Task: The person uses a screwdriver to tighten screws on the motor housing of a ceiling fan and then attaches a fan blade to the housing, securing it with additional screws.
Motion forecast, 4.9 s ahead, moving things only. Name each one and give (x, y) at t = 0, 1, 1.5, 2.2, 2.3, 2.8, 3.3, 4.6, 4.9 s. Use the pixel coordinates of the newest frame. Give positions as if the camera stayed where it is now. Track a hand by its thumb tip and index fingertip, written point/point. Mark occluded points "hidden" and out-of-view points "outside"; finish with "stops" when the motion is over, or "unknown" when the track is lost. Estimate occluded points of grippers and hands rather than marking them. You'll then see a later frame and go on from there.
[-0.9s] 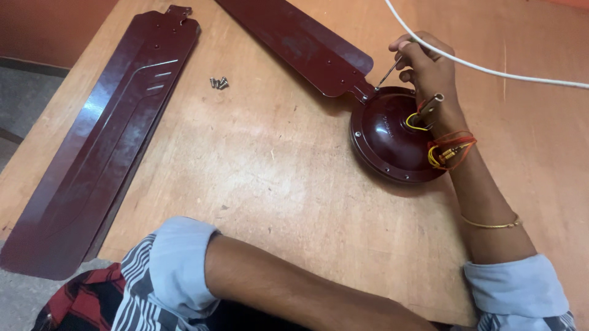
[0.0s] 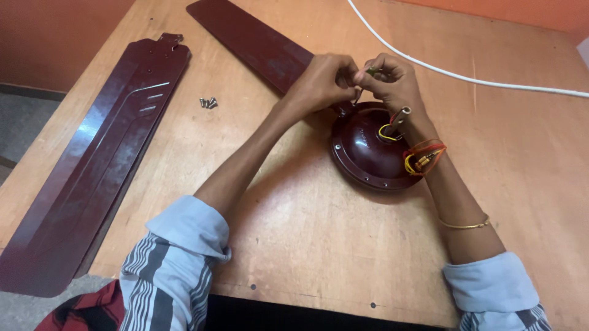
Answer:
small green-handled screwdriver: (365, 81) (362, 80) (361, 83) (361, 84) (360, 82) (358, 83) (359, 80) (355, 85) (354, 86)
left hand: (359, 88)/(353, 80) (358, 93)/(359, 86) (357, 94)/(361, 92) (357, 88)/(359, 85) (357, 88)/(359, 83) (358, 89)/(358, 84) (358, 89)/(356, 87) (349, 97)/(351, 93) (349, 98)/(350, 92)
right hand: (361, 75)/(372, 80) (365, 78)/(371, 67) (369, 75)/(360, 66) (370, 75)/(362, 66) (367, 76)/(361, 69) (359, 80)/(360, 70) (360, 74)/(359, 64) (362, 79)/(356, 70) (360, 83)/(361, 73)

